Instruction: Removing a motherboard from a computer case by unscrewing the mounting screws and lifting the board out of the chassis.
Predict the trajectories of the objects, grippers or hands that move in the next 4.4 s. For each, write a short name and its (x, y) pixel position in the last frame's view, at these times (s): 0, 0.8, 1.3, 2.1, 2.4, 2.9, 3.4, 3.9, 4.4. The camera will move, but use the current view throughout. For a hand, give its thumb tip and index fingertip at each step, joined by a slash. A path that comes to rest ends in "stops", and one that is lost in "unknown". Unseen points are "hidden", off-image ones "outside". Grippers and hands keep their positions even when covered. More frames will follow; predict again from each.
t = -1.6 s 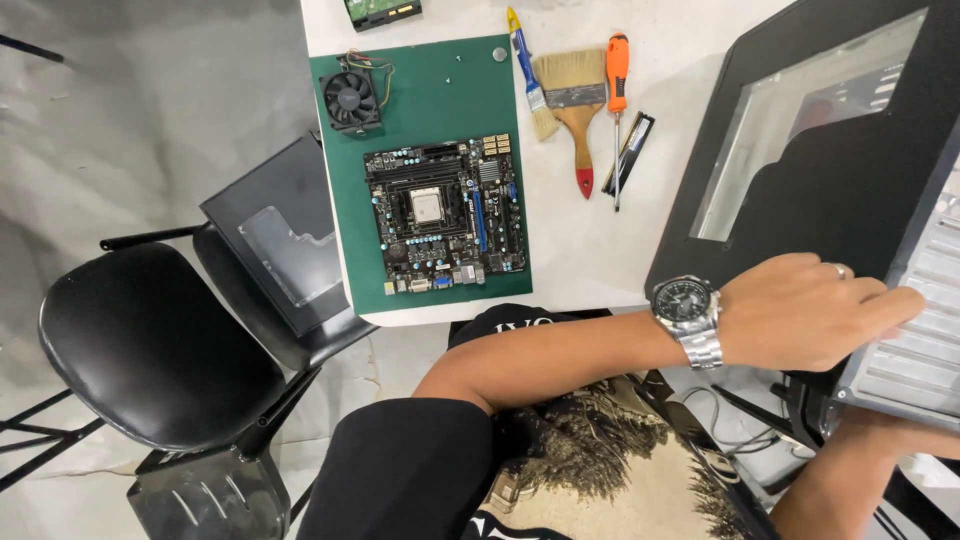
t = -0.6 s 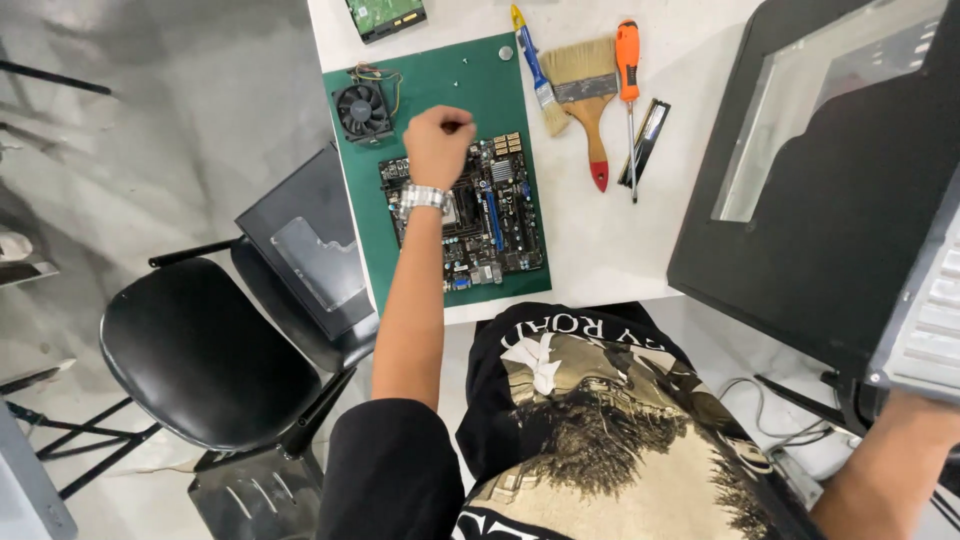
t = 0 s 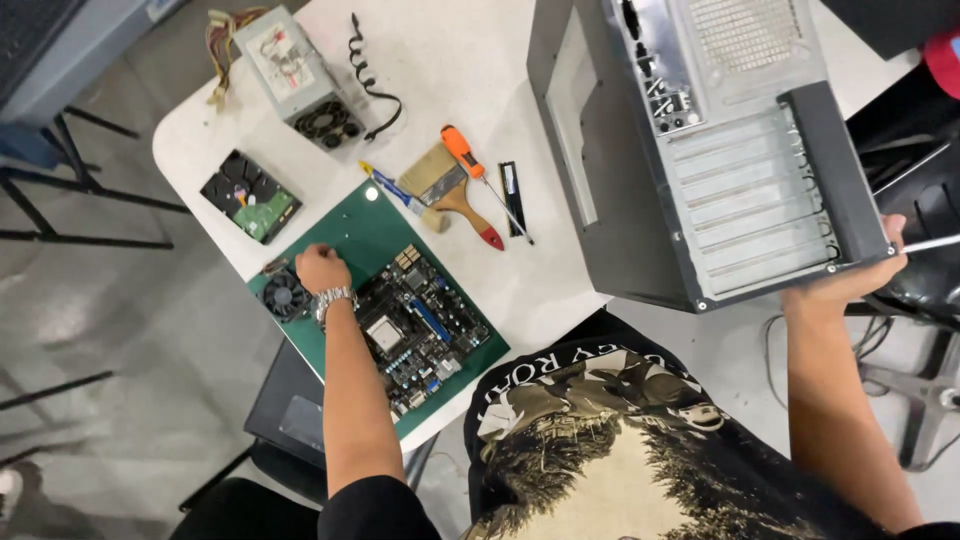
black and grey computer case: (705, 143) (702, 118) (689, 98) (695, 103) (715, 112) (713, 126) (713, 129) (643, 135) (572, 162)
long screwdriver with clear and black handle: (933, 243) (927, 213) (922, 175) (923, 36) outside outside outside (760, 50) (707, 82)
black side panel with window: (588, 150) (605, 217) hidden hidden (574, 91) (567, 145) (571, 144) (552, 117) (485, 127)
left hand: (328, 250)/(325, 248) (670, 10)/outside (671, 21)/outside (631, 125)/(568, 94) (652, 167)/(581, 140) (648, 184)/(576, 156) (650, 184)/(577, 155) (569, 169)/(523, 133) (498, 204)/(473, 171)
right hand: (895, 217)/(863, 234) (847, 219)/(809, 232) (830, 205)/(801, 245) (886, 105)/(875, 118) (951, 36)/outside (823, 4)/outside outside (810, 62)/(758, 85) (708, 101)/(710, 76)

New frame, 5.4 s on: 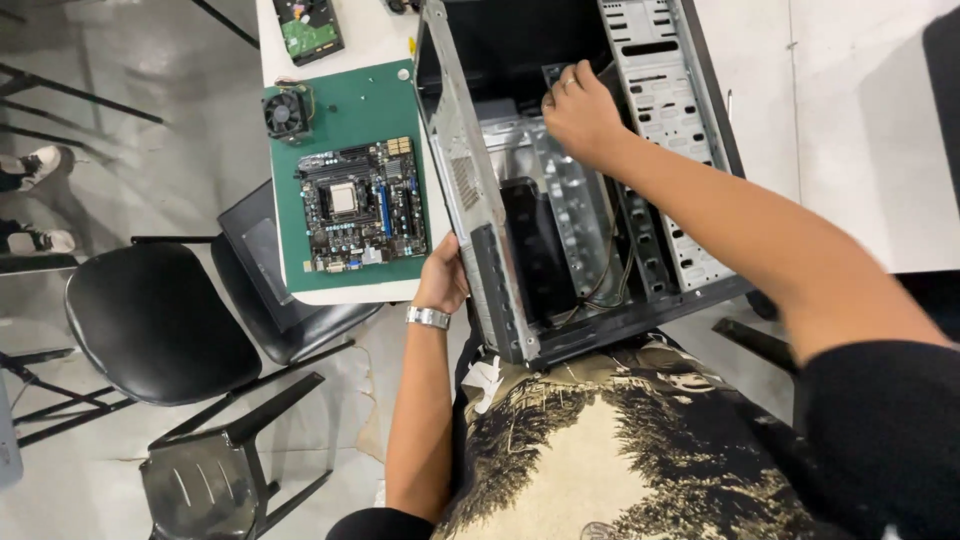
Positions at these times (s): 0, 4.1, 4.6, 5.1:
black and grey computer case: (578, 180) (762, 66) (772, 91) (725, 130)
metal I/O shield plate: (558, 78) outside outside hidden
wide wooden paintbrush with red tip: (463, 105) (463, 105) (463, 105) (441, 90)
left hand: (455, 235)/(474, 223) outside (558, 43)/(535, 12) (487, 132)/(473, 98)
right hand: (567, 119)/(558, 96) (812, 169)/(887, 132) (806, 195)/(863, 166) (781, 141)/(834, 99)

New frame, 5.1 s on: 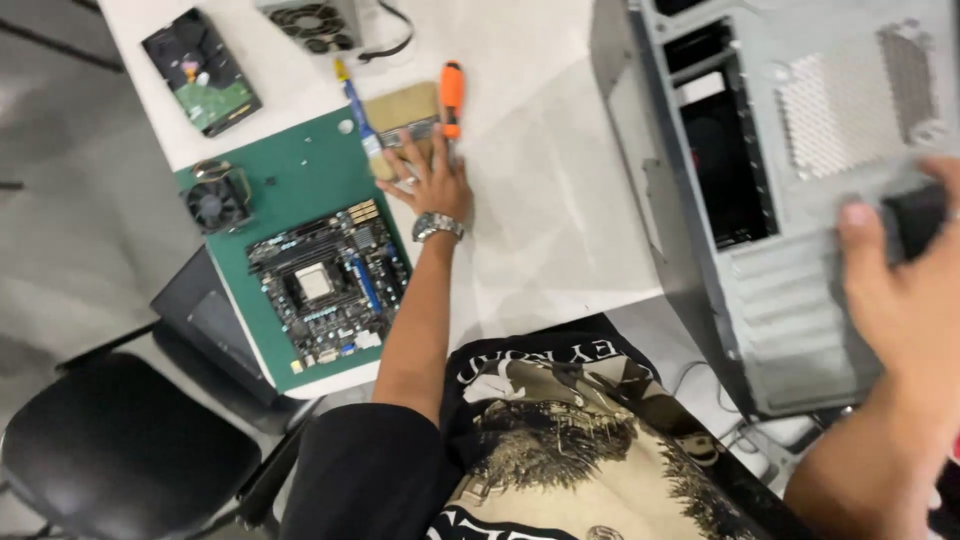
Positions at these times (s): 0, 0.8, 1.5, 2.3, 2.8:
black and grey computer case: (787, 195) (564, 189) (538, 223) (745, 283) (745, 272)
long screwdriver with clear and black handle: hidden hidden (709, 182) (820, 178) (718, 192)
black side panel with window: hidden (508, 243) (471, 273) (555, 181) (556, 157)
left hand: (462, 160)/(439, 127) (442, 213)/(482, 222) (460, 250)/(447, 240) (638, 251)/(593, 303) (691, 284)/(611, 239)
right hand: (860, 214)/(913, 168) (779, 290)/(795, 250) (720, 212)/(744, 198) (880, 195)/(867, 195) (702, 208)/(739, 179)

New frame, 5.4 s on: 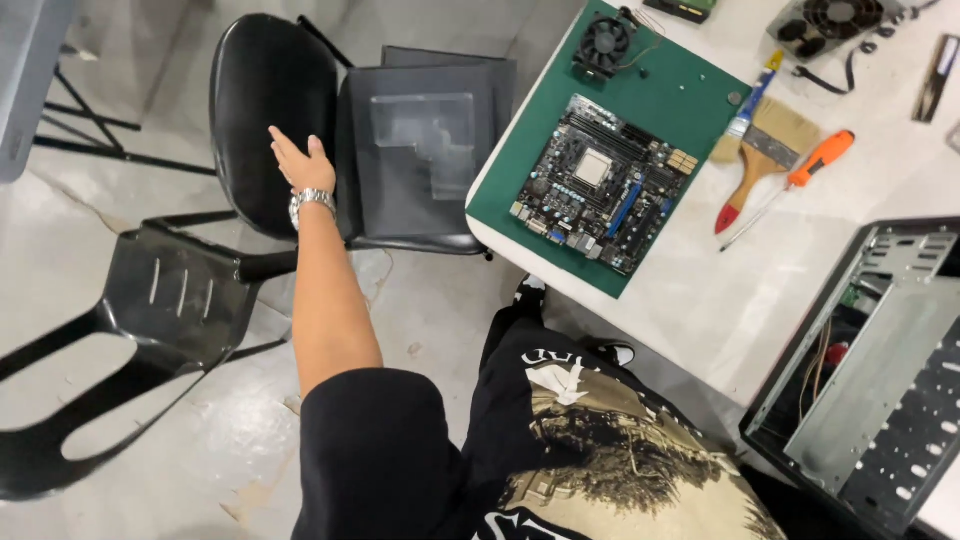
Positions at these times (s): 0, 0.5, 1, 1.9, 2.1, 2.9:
long screwdriver with clear and black handle: hidden hidden hidden hidden outside (924, 402)
left hand: (310, 137)/(271, 128) (438, 181)/(433, 166) (724, 291)/(735, 287) (869, 424)/(862, 373) outside outside

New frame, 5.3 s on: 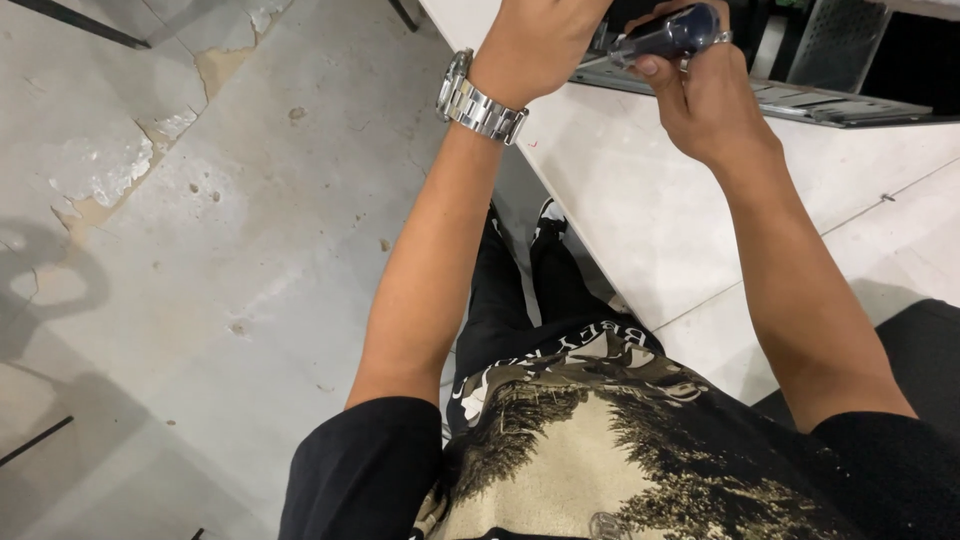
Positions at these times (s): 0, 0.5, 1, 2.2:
black and grey computer case: hidden (781, 45) hidden outside
long screwdriver with clear and black handle: (653, 42) (638, 124) (660, 75) hidden
right hand: (641, 52)/(636, 28) (646, 129)/(658, 90) (655, 95)/(666, 75) (576, 38)/(605, 24)

